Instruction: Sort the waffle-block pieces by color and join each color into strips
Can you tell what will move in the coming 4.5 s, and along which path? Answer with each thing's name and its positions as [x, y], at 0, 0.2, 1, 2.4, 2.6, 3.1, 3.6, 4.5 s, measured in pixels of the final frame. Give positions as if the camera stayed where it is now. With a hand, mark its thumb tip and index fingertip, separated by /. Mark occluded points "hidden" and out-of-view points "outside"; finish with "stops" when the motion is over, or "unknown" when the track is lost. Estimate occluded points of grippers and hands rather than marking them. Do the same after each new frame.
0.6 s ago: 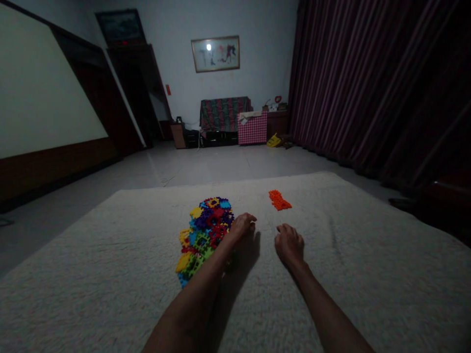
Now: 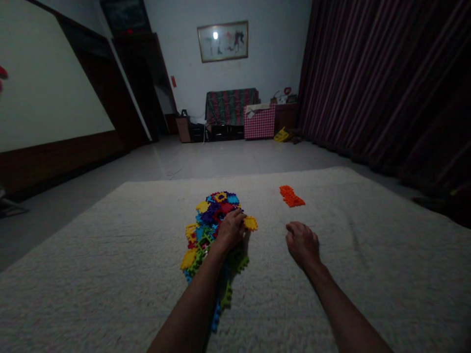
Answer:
yellow solid waffle block: [250, 224] [253, 225] [263, 229] [285, 227] [292, 224] hidden hidden [299, 227]
yellow round-hole waffle block: [220, 197] [220, 197] [220, 197] [224, 196] [241, 192] [287, 224] stops
left hand: [242, 224]/[247, 218] [249, 228]/[252, 227] [255, 229]/[260, 226] [222, 199]/[221, 198] [237, 198]/[238, 199] [274, 222]/[276, 215] [239, 203]/[242, 199] [208, 207]/[203, 200]
right hand: [291, 232]/[286, 228] [289, 233]/[283, 228] [268, 231]/[265, 228] [285, 229]/[284, 222] [291, 227]/[292, 218] [292, 228]/[291, 214] [289, 227]/[287, 223] [235, 219]/[238, 211]

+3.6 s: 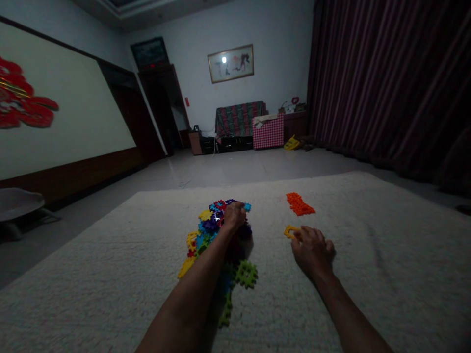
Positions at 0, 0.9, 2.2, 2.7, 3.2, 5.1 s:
yellow solid waffle block: [205, 216] [209, 213] [219, 210] [230, 217] [264, 220] [277, 224]
left hand: [242, 210]/[246, 206] [212, 215]/[207, 208] [221, 207]/[220, 207] [231, 213]/[232, 211] [209, 221]/[211, 223] [213, 216]/[211, 219]
right hand: [297, 237]/[295, 233] [238, 228]/[242, 219] [238, 227]/[238, 218] [234, 220]/[237, 214] [266, 215]/[265, 212] [231, 236]/[229, 232]

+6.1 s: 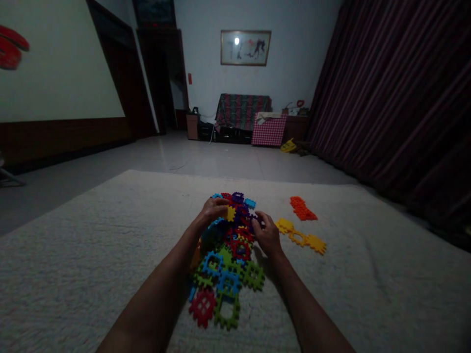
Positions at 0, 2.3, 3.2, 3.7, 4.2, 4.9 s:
yellow waffle block: [230, 213] [293, 236] [293, 236] hidden hidden hidden
bunch of yellow waffle blocks: hidden [217, 218] [256, 220] [281, 225] [305, 229] [293, 238]
left hand: [228, 208]/[231, 203] [212, 216]/[212, 209] [224, 218]/[227, 215] [231, 229]/[236, 225] [238, 235]/[243, 234] [235, 234]/[236, 238]
right hand: [253, 219]/[252, 215] [221, 220]/[221, 213] [259, 214]/[261, 209] unknown

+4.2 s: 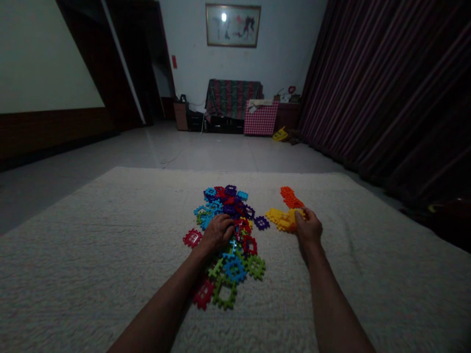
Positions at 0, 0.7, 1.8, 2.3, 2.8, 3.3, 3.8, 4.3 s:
bunch of yellow waffle blocks: [293, 217] [282, 226] stops
yellow square-frame waffle block: [246, 225] hidden [242, 226] [250, 219] [280, 223] hidden hidden hidden
right hand: [297, 212]/[300, 208] [246, 228]/[246, 222] [243, 229]/[244, 219] [254, 219]/[252, 213] [285, 214]/[284, 207] [263, 225]/[259, 218] [260, 226]/[257, 219] [253, 226]/[246, 224]

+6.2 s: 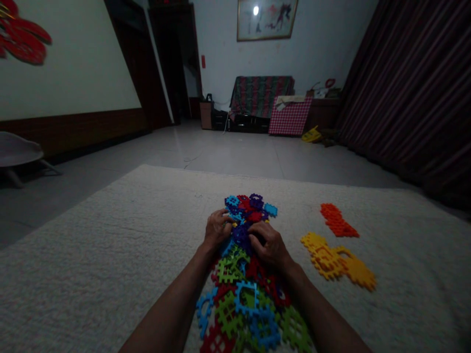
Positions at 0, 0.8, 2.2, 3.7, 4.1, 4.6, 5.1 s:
yellow window waffle block: hidden [264, 223] [288, 219] [309, 234] stops
left hand: [227, 223]/[233, 222] [231, 231]/[235, 225] [234, 231]/[234, 226] [232, 221]/[235, 214] [231, 227]/[234, 217] [220, 218]/[224, 210] [216, 216]/[220, 209]
right hand: [251, 235]/[247, 234] [262, 226]/[258, 228] [293, 226]/[284, 218] [239, 232]/[239, 223] [242, 233]/[241, 234] [248, 221]/[243, 221] [236, 221]/[238, 222]

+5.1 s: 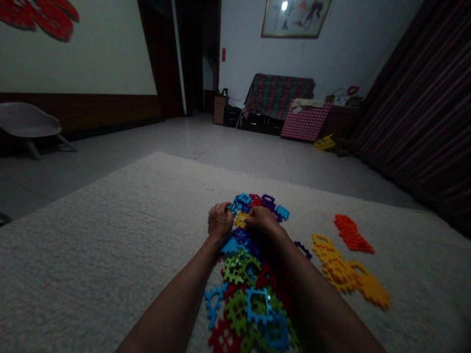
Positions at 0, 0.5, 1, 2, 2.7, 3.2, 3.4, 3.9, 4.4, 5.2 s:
bunch of yellow waffle blocks: [339, 275] [339, 275] [339, 275] [339, 275] [339, 275] [339, 275] [339, 275] [336, 265] [368, 278] [355, 277]
yellow window waffle block: [241, 220] [330, 251] [329, 253] [329, 253] [329, 253] [329, 253] [329, 253] hidden hidden hidden
left hand: [227, 212]/[232, 205] [242, 214]/[243, 207] [274, 322]/[284, 276] [266, 251]/[269, 234] [272, 212]/[267, 205] [257, 223]/[257, 224] [264, 226]/[266, 229] [325, 242]/[322, 233] [350, 259]/[351, 260] [335, 285]/[333, 266]
right hand: [247, 220]/[249, 221] [337, 241]/[331, 242] [293, 286]/[287, 267] [301, 287]/[292, 267] [303, 283]/[291, 270] [302, 282]/[291, 271] [306, 285]/[293, 275] [332, 273]/[352, 257] [369, 283]/[375, 270] [355, 289]/[371, 274]

